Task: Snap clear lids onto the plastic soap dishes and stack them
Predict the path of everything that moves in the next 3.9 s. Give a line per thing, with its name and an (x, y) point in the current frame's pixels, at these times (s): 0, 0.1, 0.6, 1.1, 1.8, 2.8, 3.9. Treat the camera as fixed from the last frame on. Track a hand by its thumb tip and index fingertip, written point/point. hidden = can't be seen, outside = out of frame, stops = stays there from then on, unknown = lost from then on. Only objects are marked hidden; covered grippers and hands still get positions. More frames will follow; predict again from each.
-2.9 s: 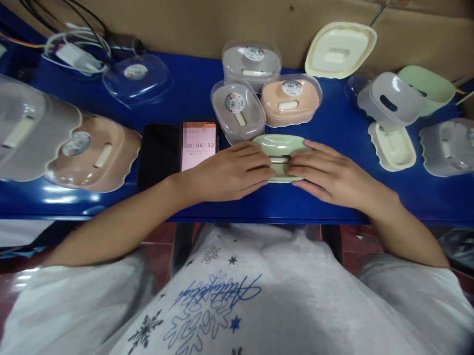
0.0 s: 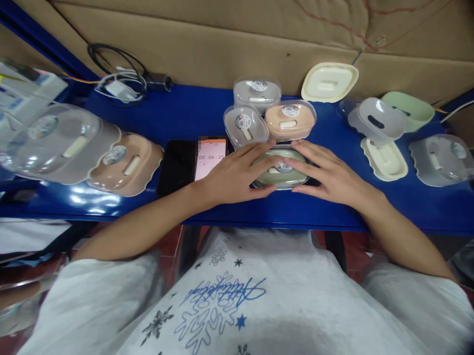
green soap dish tray: (281, 172) (281, 172) (281, 171) (280, 170) (279, 165) (241, 133) (233, 121)
clear lid with sticker: (281, 166) (281, 167) (280, 166) (280, 165) (280, 162) (240, 128) (232, 114)
grey soap dish tray: (378, 119) (378, 119) (378, 119) (378, 119) (378, 119) (378, 119) (325, 156)
grey soap dish with cream base: (247, 129) (247, 129) (247, 129) (247, 129) (239, 127) (203, 103) (189, 96)
clear lid with sticker: (244, 122) (244, 122) (244, 122) (244, 122) (237, 120) (200, 96) (186, 88)
left hand: (272, 184)/(282, 160) (273, 185)/(283, 160) (269, 188)/(275, 177) (272, 188)/(275, 164) (245, 154)/(258, 138) (215, 106)/(213, 84) (268, 183)/(288, 167)
right hand: (294, 190)/(283, 161) (294, 190)/(283, 160) (293, 192)/(282, 159) (294, 188)/(282, 160) (292, 190)/(283, 157) (245, 154)/(235, 118) (320, 175)/(303, 173)

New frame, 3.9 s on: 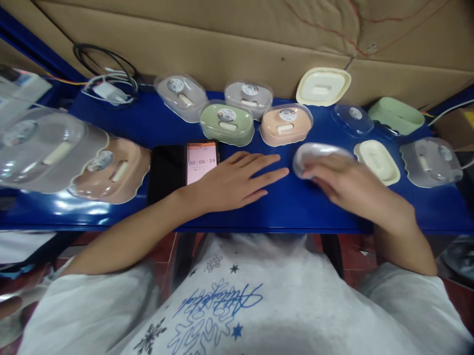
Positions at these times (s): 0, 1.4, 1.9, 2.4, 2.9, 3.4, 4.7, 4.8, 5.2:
grey soap dish tray: (320, 161) (280, 165) (284, 169) (280, 167) (281, 168) (280, 169) (275, 165) (275, 166) (275, 105)
cream soap dish base: (378, 162) (378, 162) (285, 175) (280, 171) (280, 171) hidden hidden hidden hidden
clear lid with sticker: (353, 119) (353, 119) (353, 119) (353, 119) (353, 128) (285, 165) (274, 161) (274, 161) (271, 91)
left hand: (264, 188)/(284, 171) (266, 182)/(274, 178) (274, 184)/(287, 177) (266, 187)/(279, 179) (265, 185)/(274, 177) (269, 186)/(282, 159) (260, 175)/(264, 162) (261, 175)/(265, 161) (266, 184)/(280, 172)
right hand: (316, 179)/(299, 177) (318, 183)/(314, 155) (304, 187)/(288, 176) (333, 130)/(326, 127) (339, 142)/(351, 124) (297, 183)/(286, 156) (286, 185)/(276, 156) (286, 185)/(276, 157) (280, 136)/(274, 91)

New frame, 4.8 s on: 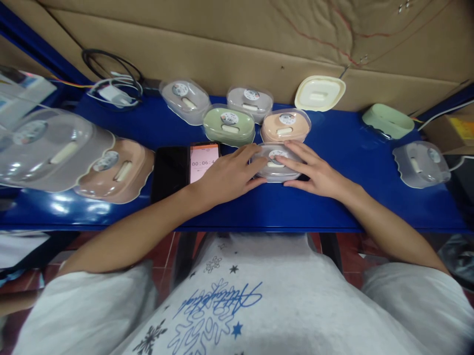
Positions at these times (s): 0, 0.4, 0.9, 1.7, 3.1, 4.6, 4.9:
grey soap dish tray: (276, 166) (277, 108) (219, 86) stops
clear lid with sticker: (276, 160) (276, 95) (218, 76) stops
green soap dish tray: (388, 121) (388, 121) (388, 121) (388, 121) (380, 115) (279, 169) (278, 168)
cream soap dish base: (320, 94) (320, 94) (320, 94) (319, 93) (291, 172) (278, 172) (276, 171)
left hand: (262, 175)/(265, 161) (268, 182)/(282, 170) (267, 179)/(274, 175) (268, 181)/(270, 181) (268, 193)/(280, 181) (263, 188)/(267, 184) (259, 183)/(265, 181)
right hand: (286, 185)/(277, 157) (281, 137)/(275, 95) (224, 104)/(217, 70) (328, 111)/(336, 88) (379, 122)/(387, 113) (302, 171)/(296, 163) (357, 136)/(389, 111)

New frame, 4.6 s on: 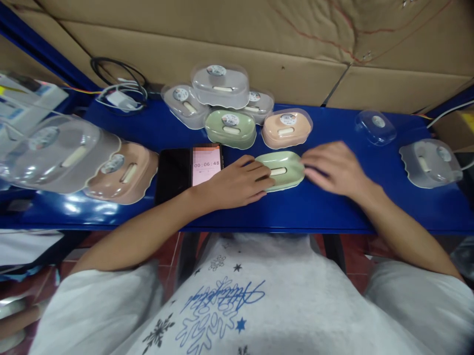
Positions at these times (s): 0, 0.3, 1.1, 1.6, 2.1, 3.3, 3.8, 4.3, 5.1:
grey soap dish tray: (221, 89) (221, 89) (221, 89) (221, 89) (221, 89) (229, 88) (231, 91) (232, 91) (235, 91)
clear lid with sticker: (220, 80) (220, 80) (220, 80) (220, 80) (220, 80) (228, 78) (230, 82) (232, 81) (235, 81)
clear lid with sticker: (376, 127) (374, 127) (279, 161) stops
peach soap dish tray: (287, 130) (287, 130) (287, 130) (287, 130) (287, 130) (287, 130) (287, 130) (287, 128) (297, 97)
clear lid with sticker: (287, 122) (287, 122) (287, 122) (287, 122) (287, 122) (289, 120) (302, 109) (312, 110) (312, 110)
left hand: (264, 189)/(268, 185) (260, 185)/(267, 182) (269, 182)/(273, 141) (267, 184)/(270, 152) (267, 181)/(270, 150) (222, 100)/(234, 63) (233, 105)/(239, 71) unknown
right hand: (303, 172)/(297, 164) (361, 135)/(394, 109) (290, 178)/(287, 154) (283, 185)/(276, 159) (283, 186)/(276, 154) (294, 145)/(279, 110) (304, 125)/(299, 113) (298, 149)/(281, 142) (310, 111)/(297, 108)

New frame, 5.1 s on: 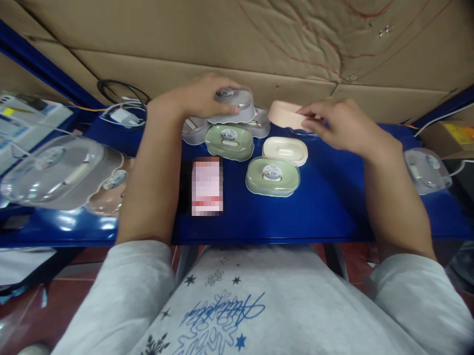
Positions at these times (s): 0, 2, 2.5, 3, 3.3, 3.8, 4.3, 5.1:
grey soap dish tray: (233, 107) (302, 149) (297, 117) (302, 112) (305, 122) stops
clear lid with sticker: (233, 99) (288, 121) hidden hidden hidden hidden hidden hidden
grey soap dish tray: (258, 124) (258, 124) (258, 124) (258, 124) (250, 120) (257, 99) (259, 122) hidden
clear lid with sticker: (257, 116) (257, 116) (257, 116) (257, 116) (251, 112) (258, 86) (262, 100) (241, 121)
peach soap dish tray: (290, 116) (324, 121) stops
left hand: (245, 111)/(240, 88) (258, 130)/(262, 118) (250, 143)/(254, 122) unknown
right hand: (304, 125)/(292, 122) (291, 162)/(300, 152) (295, 134)/(289, 124) (278, 127)/(270, 114) (258, 135)/(252, 103) (262, 103)/(263, 80) (260, 104)/(260, 87) (238, 157)/(223, 134)

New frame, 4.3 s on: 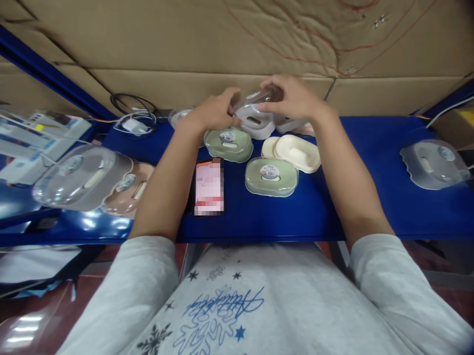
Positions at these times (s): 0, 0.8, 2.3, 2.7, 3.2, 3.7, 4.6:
green soap dish tray: (229, 145) (227, 144) (238, 107) (258, 98) (264, 113) stops
clear lid with sticker: (228, 139) (228, 139) (241, 94) (261, 85) (285, 80) (290, 101) hidden
cream soap dish base: hidden hidden (238, 120) (256, 120) (264, 126) stops
grey soap dish with cream base: (181, 121) (181, 121) (181, 121) (181, 121) (181, 121) (197, 131) (196, 130)
clear lid with sticker: (182, 116) (182, 116) (182, 116) (182, 116) (188, 120) (194, 123) (235, 75)
grey soap dish tray: (256, 122) hidden (250, 136) stops
clear lid with sticker: (257, 101) (238, 123) stops
left hand: (245, 126)/(239, 92) (219, 130)/(227, 122) (239, 128)/(233, 67) (256, 135)/(242, 56) (248, 129)/(245, 69) (220, 137)/(210, 114) (232, 77)/(241, 36)
right hand: (253, 105)/(255, 88) (237, 157)/(222, 136) (240, 110)/(235, 80) (261, 102)/(259, 74) (278, 85)/(280, 77) (275, 109)/(275, 97) (264, 82)/(252, 43)

